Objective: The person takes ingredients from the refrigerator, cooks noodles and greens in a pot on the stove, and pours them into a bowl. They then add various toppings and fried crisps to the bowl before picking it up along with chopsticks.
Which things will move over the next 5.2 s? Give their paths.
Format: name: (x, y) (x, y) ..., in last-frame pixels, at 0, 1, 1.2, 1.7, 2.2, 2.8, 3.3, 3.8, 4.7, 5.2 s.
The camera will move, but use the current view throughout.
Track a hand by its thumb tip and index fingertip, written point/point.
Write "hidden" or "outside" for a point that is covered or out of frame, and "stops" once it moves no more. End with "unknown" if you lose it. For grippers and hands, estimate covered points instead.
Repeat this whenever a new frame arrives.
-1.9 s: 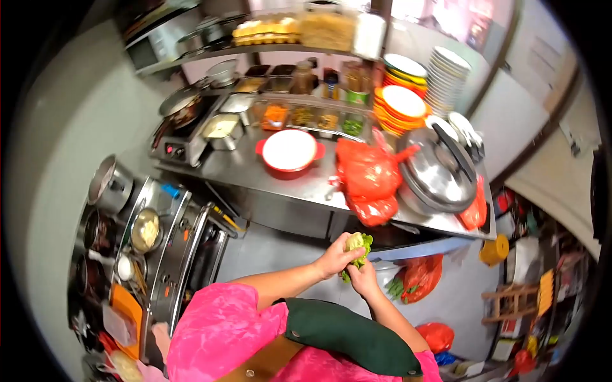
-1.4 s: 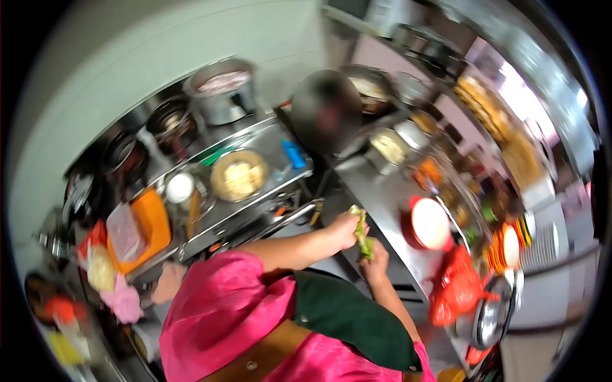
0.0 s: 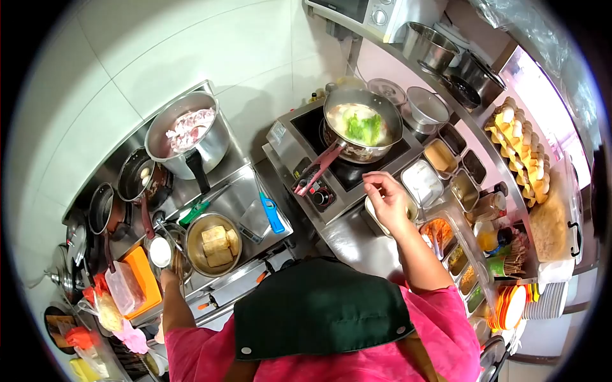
green lettuce leaves: (363, 128) (363, 128) (364, 129) (368, 123) (372, 109) (393, 153) (413, 244) (424, 294) (435, 283) (445, 286)
dark saucepan with red handle: (361, 124) (361, 124) (360, 123) (360, 124) (360, 123) (365, 144) (402, 217) (420, 263) (429, 257) (431, 257)
pair of wooden chopsticks: (228, 218) (369, 108) (377, 132) (396, 123) (369, 120) (401, 159) (427, 229) (435, 246) (463, 289) (463, 263)
left hand: (176, 274)/(173, 272) (280, 180)/(282, 171) (291, 209)/(291, 201) (299, 208)/(310, 190) (352, 162)/(356, 163) (350, 226)/(349, 220) (341, 305)/(347, 297) (364, 337)/(367, 331) (391, 336)/(387, 332) (395, 335)/(393, 329)
right hand: (367, 186)/(367, 182) (383, 121)/(385, 119) (382, 122)/(383, 127) (400, 103)/(399, 112) (382, 115)/(382, 116) (445, 154)/(435, 155) (453, 255)/(444, 252) (462, 297)/(454, 294) (484, 329)/(478, 325) (484, 315)/(480, 312)

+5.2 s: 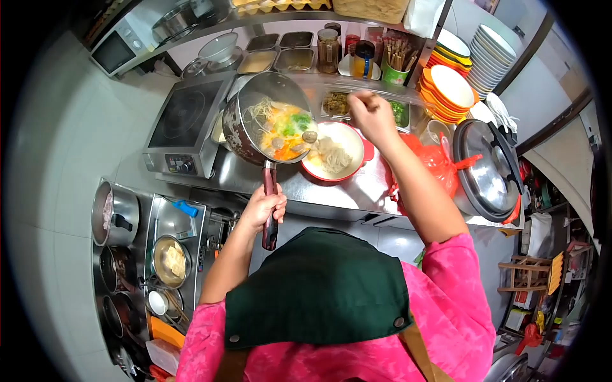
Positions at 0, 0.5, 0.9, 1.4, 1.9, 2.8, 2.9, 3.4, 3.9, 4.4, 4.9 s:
green lettuce leaves: (298, 123) (303, 126) (319, 133) (328, 132) stops
pair of wooden chopsticks: (352, 101) (284, 95) (305, 104) (306, 104) (300, 109) (294, 111) (300, 112) (291, 119) (312, 113) (292, 124) (332, 107)
left hand: (284, 197)/(278, 194) (287, 196)/(281, 192) (289, 195)/(284, 190) (290, 195)/(284, 192) (293, 200)/(288, 195) (291, 202)/(286, 197) (292, 202)/(287, 198) (289, 202)/(286, 195) stops
right hand: (351, 100)/(349, 103) (275, 89)/(280, 88) (295, 88)/(306, 97) (301, 84)/(306, 93) (297, 102)/(300, 109) (283, 104)/(289, 104) (288, 102)/(295, 102) (286, 97)/(288, 102) (303, 98)/(308, 101) (288, 108)/(291, 113) (324, 92)/(331, 96)

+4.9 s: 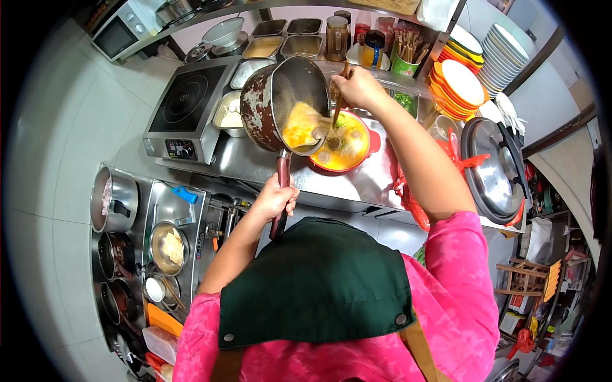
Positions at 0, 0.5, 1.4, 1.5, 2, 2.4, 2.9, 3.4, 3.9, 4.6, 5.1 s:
dark saucepan with red handle: (285, 106) (284, 104) (284, 105) (283, 104) (276, 101) (268, 105) (232, 130) (211, 146) (166, 99) (177, 88) (176, 90)
pair of wooden chopsticks: (339, 95) (315, 106) (342, 106) (349, 110) (338, 143) (356, 134) (398, 108) (242, 133) (179, 80) stops
left hand: (296, 192)/(293, 184) (297, 190)/(292, 184) (295, 191)/(293, 182) (295, 191)/(292, 181) (290, 188)/(284, 183) (271, 185)/(276, 179) (246, 219)/(252, 207) (223, 230)/(228, 218) (169, 148)/(172, 142) (170, 116)/(177, 116) (193, 125)/(192, 123)
right hand: (333, 79)/(339, 84) (316, 88)/(317, 91) (344, 85)/(349, 97) (350, 90)/(354, 103) (336, 133)/(337, 140) (358, 121)/(361, 129) (377, 98)/(374, 97) (240, 139)/(222, 132) (331, 117)/(330, 111) (407, 120)/(412, 117) (408, 109)/(410, 109)

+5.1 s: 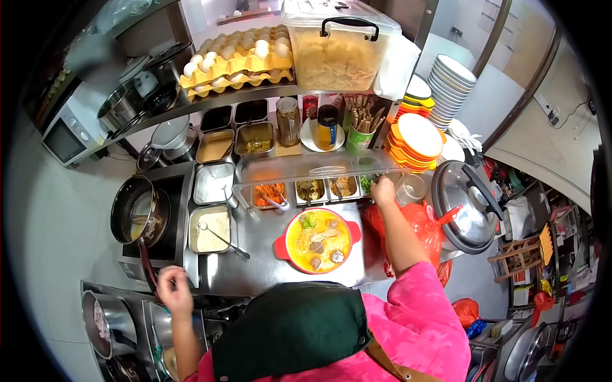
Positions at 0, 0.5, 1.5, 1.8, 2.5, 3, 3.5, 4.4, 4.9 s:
metal topping spoon: (338, 190) (338, 190) (338, 190) (340, 190) (341, 185) (342, 188) (348, 209) (336, 189) (336, 189)
left hand: (180, 274)/(179, 273) (250, 303)/(241, 286) (252, 299)/(243, 283) stops
right hand: (376, 185)/(377, 183) (373, 184)/(371, 183) (384, 202)/(383, 199) (349, 200)/(344, 196) (346, 188)/(346, 185) (350, 195)/(349, 191) (367, 226)/(365, 222) (305, 199)/(305, 193) (312, 194)/(313, 192)

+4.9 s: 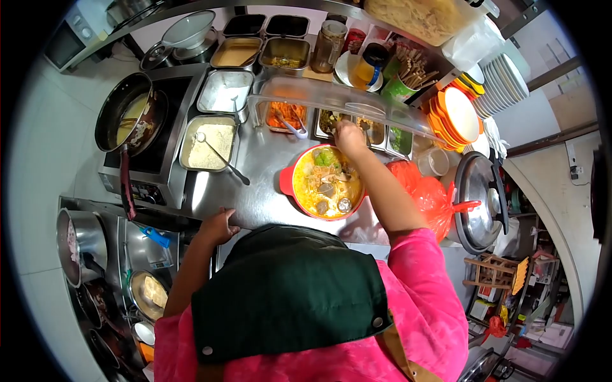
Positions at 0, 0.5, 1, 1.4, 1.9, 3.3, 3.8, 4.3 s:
metal topping spoon: (336, 124) (337, 126) (331, 126) (342, 138) (364, 183) hidden hidden hidden
small white tongs: (294, 127) (294, 127) (294, 127) (294, 127) (294, 127) (302, 109) stops
left hand: (238, 231)/(231, 210) (239, 229)/(231, 209) (236, 231)/(228, 211) (234, 231)/(230, 211) (234, 230)/(229, 210) (228, 227)/(221, 210) stops
right hand: (337, 130)/(338, 128) (339, 128)/(335, 131) (338, 127)/(332, 124) (351, 146)/(345, 142) (380, 217)/(375, 210) (292, 96)/(292, 105) (292, 97)/(295, 98) (297, 108)/(296, 110)

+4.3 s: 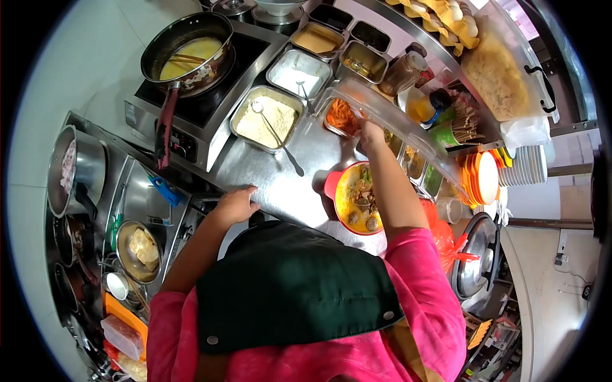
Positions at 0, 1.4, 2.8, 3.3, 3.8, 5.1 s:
small white tongs: (360, 117) (361, 122) (364, 134) (357, 127) (382, 145) (361, 134)
right hand: (358, 118)/(356, 119) (365, 126)/(363, 128) (370, 146)/(377, 138) (359, 133)/(361, 134) (390, 161)/(385, 159) (476, 125)/(485, 117)

